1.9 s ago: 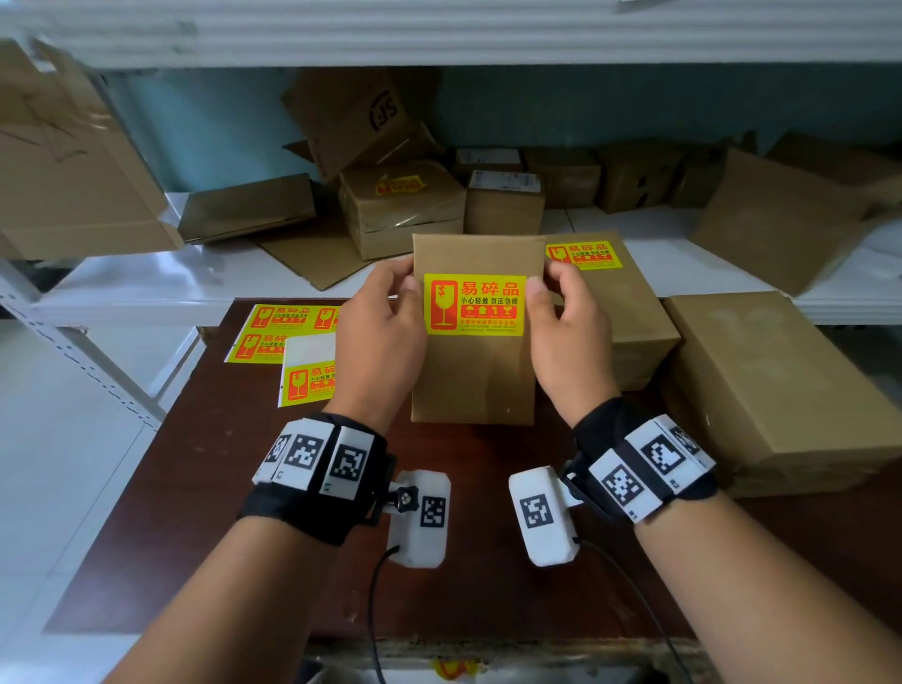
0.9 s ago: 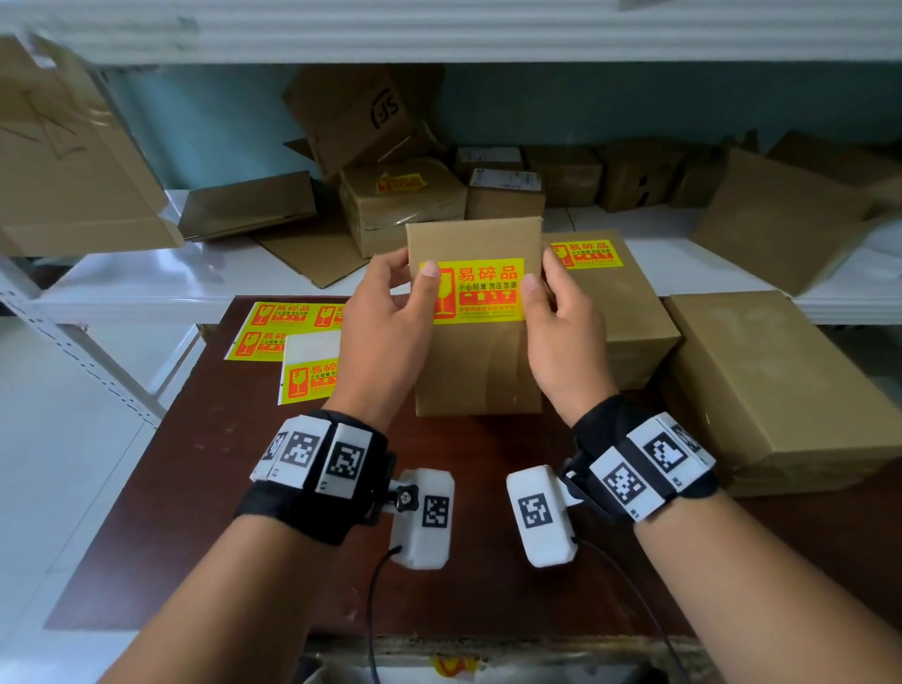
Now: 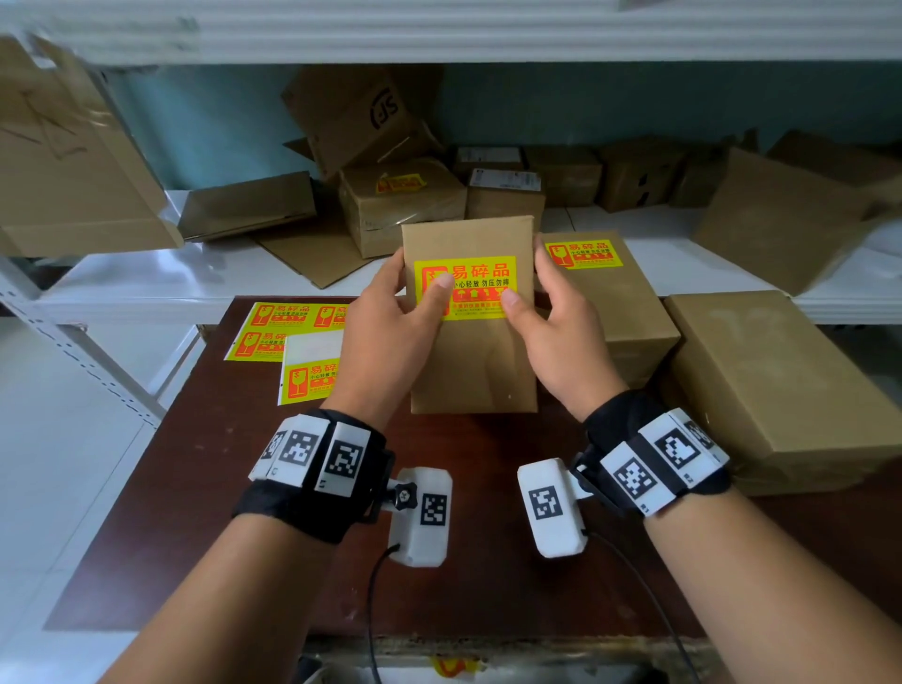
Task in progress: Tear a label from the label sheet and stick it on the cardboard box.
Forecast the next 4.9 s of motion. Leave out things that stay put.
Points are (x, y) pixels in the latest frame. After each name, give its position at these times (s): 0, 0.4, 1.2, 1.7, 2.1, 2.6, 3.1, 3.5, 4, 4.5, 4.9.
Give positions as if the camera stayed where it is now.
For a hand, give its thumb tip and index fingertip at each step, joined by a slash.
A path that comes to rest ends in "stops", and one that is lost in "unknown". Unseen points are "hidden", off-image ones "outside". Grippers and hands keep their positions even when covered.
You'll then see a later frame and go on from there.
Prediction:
small cardboard box with fragile label: (471, 316) (468, 313) (475, 312) (446, 316) (441, 320) (437, 322) (449, 320) (468, 315) (481, 318) (472, 320) (443, 327)
left hand: (444, 272)/(433, 250) (414, 311)/(413, 247) (421, 291)/(418, 246) (406, 264)/(390, 244) (401, 266)/(383, 249) (389, 253)/(383, 257) (409, 257)/(397, 257) (448, 297)/(419, 237) (436, 295)/(419, 242) (407, 275)/(414, 247) (420, 274)/(386, 260)
right hand: (504, 288)/(533, 233) (496, 290)/(533, 234) (501, 294)/(533, 232) (486, 309)/(522, 242) (479, 314)/(517, 243) (476, 318)/(514, 245) (488, 315)/(520, 245) (486, 301)/(519, 244) (510, 290)/(537, 248) (507, 290)/(529, 243) (477, 308)/(513, 247)

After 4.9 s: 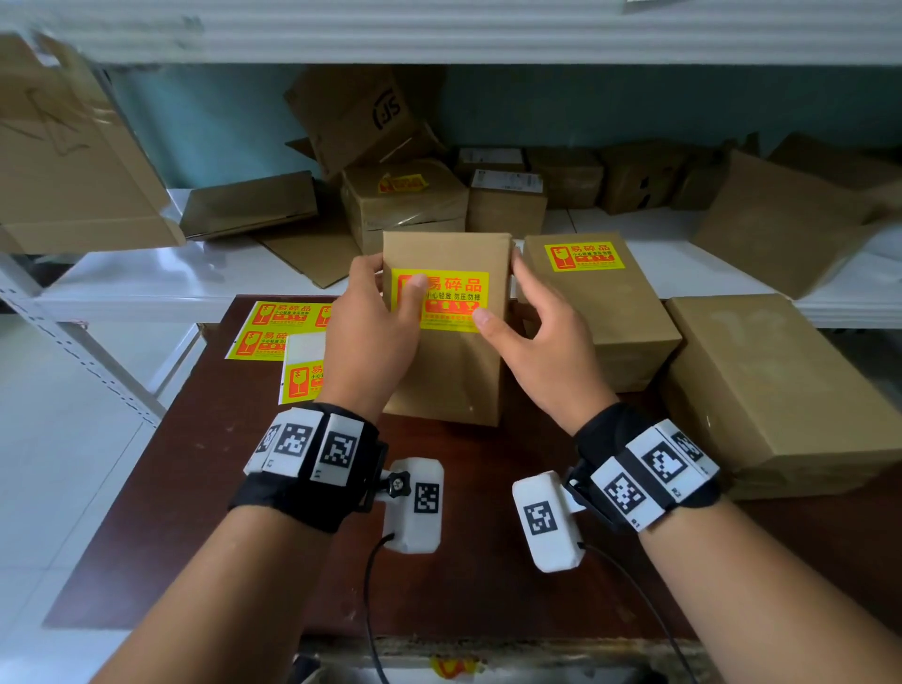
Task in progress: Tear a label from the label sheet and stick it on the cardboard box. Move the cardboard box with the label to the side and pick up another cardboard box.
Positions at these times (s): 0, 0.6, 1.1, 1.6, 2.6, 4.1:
small cardboard box with fragile label: (445, 327) (432, 330) (450, 296) (463, 284) (475, 303) (433, 298)
large cardboard box: (778, 391) (778, 391) (778, 391) (778, 391) (778, 391) (827, 390)
left hand: (423, 274)/(389, 260) (455, 274)/(382, 253) (403, 261)/(391, 255) (457, 316)/(410, 250) (466, 335)/(464, 294) (784, 377)/(747, 368)
right hand: (480, 308)/(516, 248) (461, 328)/(497, 250) (472, 337)/(525, 278) (476, 343)/(527, 262) (514, 329)/(523, 290) (866, 365)/(875, 382)

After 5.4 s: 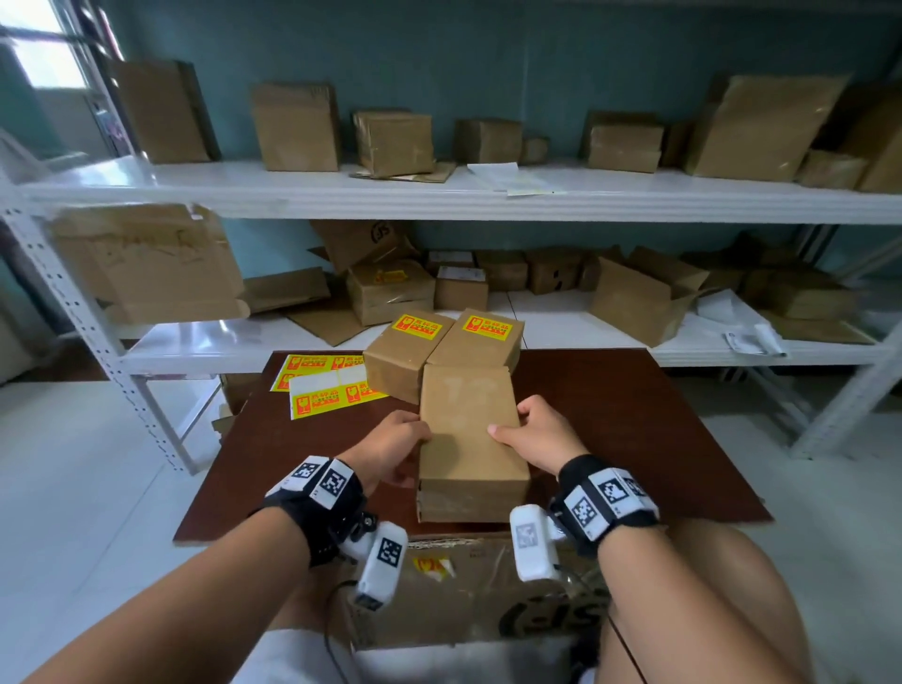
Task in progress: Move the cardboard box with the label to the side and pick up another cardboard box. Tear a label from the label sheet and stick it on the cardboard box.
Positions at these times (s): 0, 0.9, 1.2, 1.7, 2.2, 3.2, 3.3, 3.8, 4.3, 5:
small cardboard box with fragile label: (406, 353) (406, 353) (410, 358) (455, 347) stops
medium cardboard box with fragile label: (479, 343) (479, 343) (474, 336) (513, 336) (510, 337) (489, 318) stops
partly used label sheet: (335, 391) (335, 391) (335, 391) (335, 391) (327, 380) (364, 329) (382, 319) (458, 329) (466, 337) (469, 325)
yellow fragile label: (317, 402) (317, 402) (317, 402) (317, 402) (317, 402) (353, 346) (371, 334) (430, 349) (440, 358) (452, 352)
left hand: (430, 437)/(435, 436) (394, 382)/(390, 390) (384, 348)/(379, 347) (429, 361)/(427, 364) (389, 367)/(391, 369) (355, 344)/(351, 338) (374, 331)/(370, 321) (414, 328)/(417, 318) (417, 347)/(420, 346) (426, 348)/(422, 348)
right hand: (486, 427)/(513, 414) (487, 384)/(505, 369) (493, 359)/(498, 352) (540, 358)/(540, 342) (539, 347)/(544, 339) (463, 339)/(461, 336) (459, 337)/(464, 330) (481, 336)/(482, 322) (488, 339)/(491, 325) (503, 317)/(517, 300)

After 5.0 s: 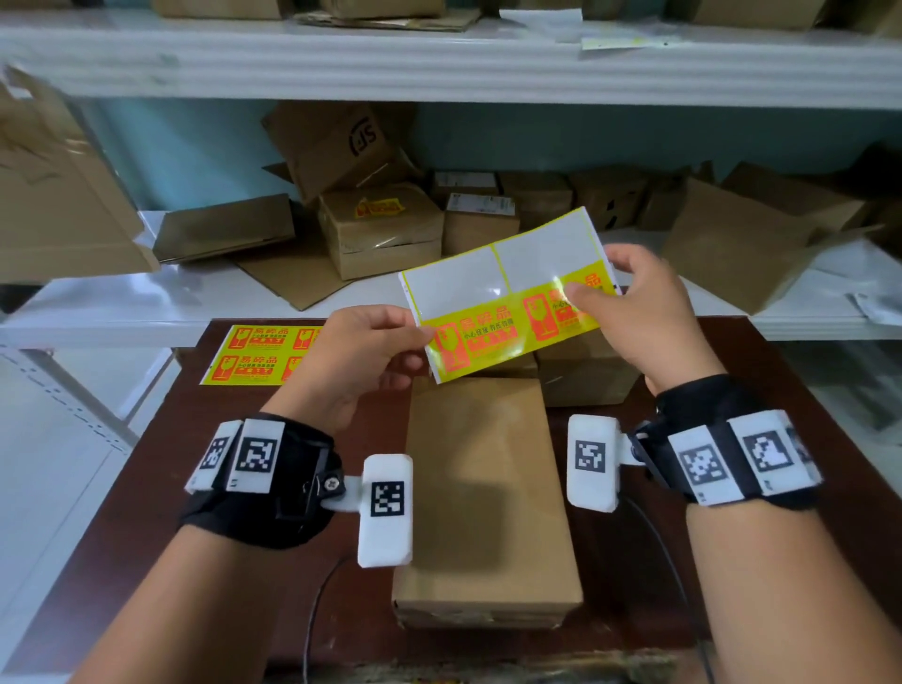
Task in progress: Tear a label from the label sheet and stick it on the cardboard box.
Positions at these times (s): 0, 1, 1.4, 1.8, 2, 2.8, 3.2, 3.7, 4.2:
left hand: (432, 334)/(424, 335) (452, 332)/(457, 341) (461, 336)/(469, 342) (460, 338)/(474, 343) (461, 339)/(478, 345) (455, 331)/(466, 345) (474, 353)/(472, 361) (456, 339)/(455, 359) (456, 338)/(458, 358)
right hand: (568, 279)/(590, 248) (473, 330)/(471, 326) (470, 334)/(478, 339) (469, 334)/(477, 344) (470, 334)/(476, 346) (484, 324)/(485, 339) (478, 329)/(479, 342) (492, 313)/(487, 331) (488, 307)/(471, 323)

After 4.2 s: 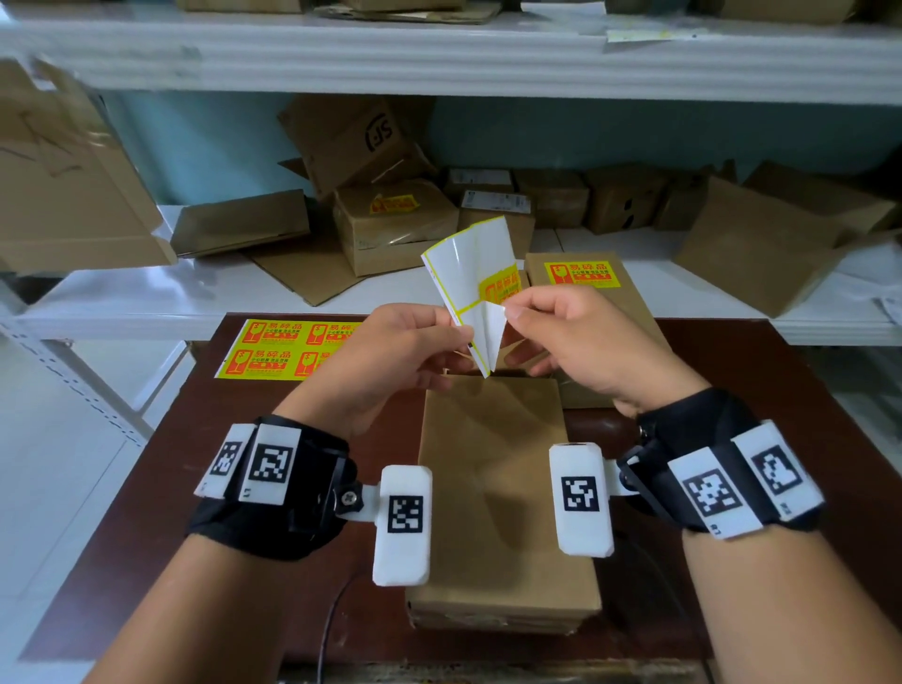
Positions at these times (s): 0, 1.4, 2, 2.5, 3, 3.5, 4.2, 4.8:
partly used label sheet: (472, 282) (468, 288) (466, 285) (461, 282) (454, 286) (446, 289) (462, 312) (489, 312)
yellow fragile label: (493, 327) (496, 326) (502, 320) (506, 316) (517, 311) (528, 304) (536, 294) (502, 310)
left hand: (473, 335)/(476, 356) (465, 329)/(464, 338) (445, 319)/(441, 334) (424, 316)/(422, 325) (415, 320)/(414, 329) (403, 324)/(401, 332) (402, 349)/(408, 363) (448, 301)/(471, 317)
right hand: (506, 304)/(489, 320) (502, 324)/(509, 339) (515, 318)/(518, 329) (527, 315)/(529, 328) (550, 309)/(547, 319) (563, 302)/(555, 311) (568, 298)/(560, 306) (534, 309)/(536, 310)

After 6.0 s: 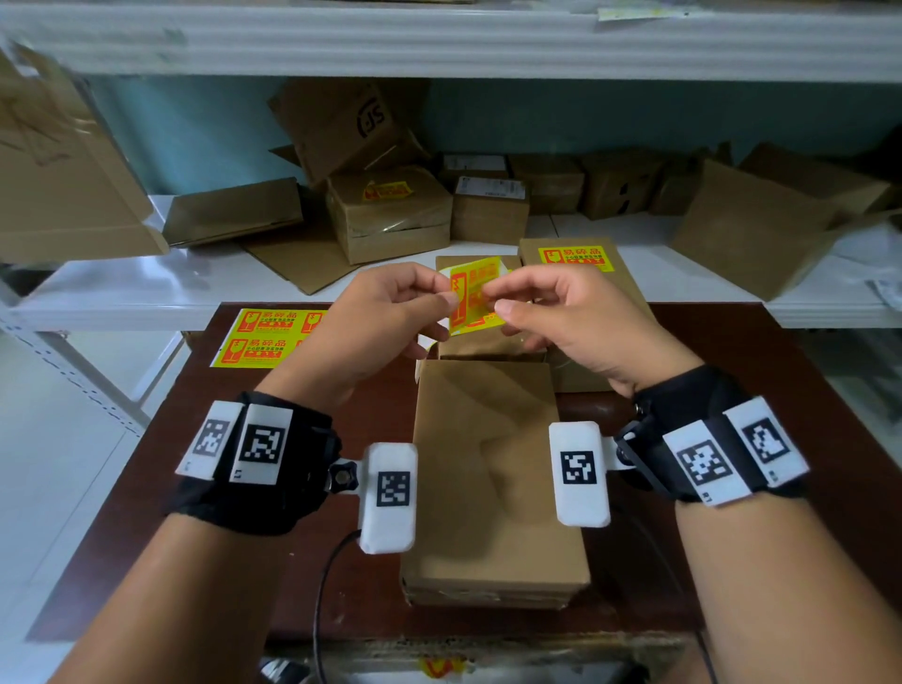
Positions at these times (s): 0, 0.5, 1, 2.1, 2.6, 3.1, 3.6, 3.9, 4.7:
yellow fragile label: (476, 295) (480, 302) (484, 344) (483, 382) (487, 400) stops
left hand: (456, 298)/(456, 303) (437, 297)/(440, 310) (442, 321)/(439, 329) (444, 357)/(436, 368) (448, 375)/(436, 386) (447, 381)/(438, 390) (447, 383)/(439, 390) (450, 386)/(441, 393) (445, 391)/(411, 387)
right hand: (494, 303)/(480, 289) (518, 301)/(524, 279) (522, 335)/(522, 323) (524, 376)/(522, 345) (518, 396)/(522, 367) (518, 400)/(522, 370) (520, 403)/(523, 376) (514, 404)/(520, 377) (514, 402)/(534, 371)

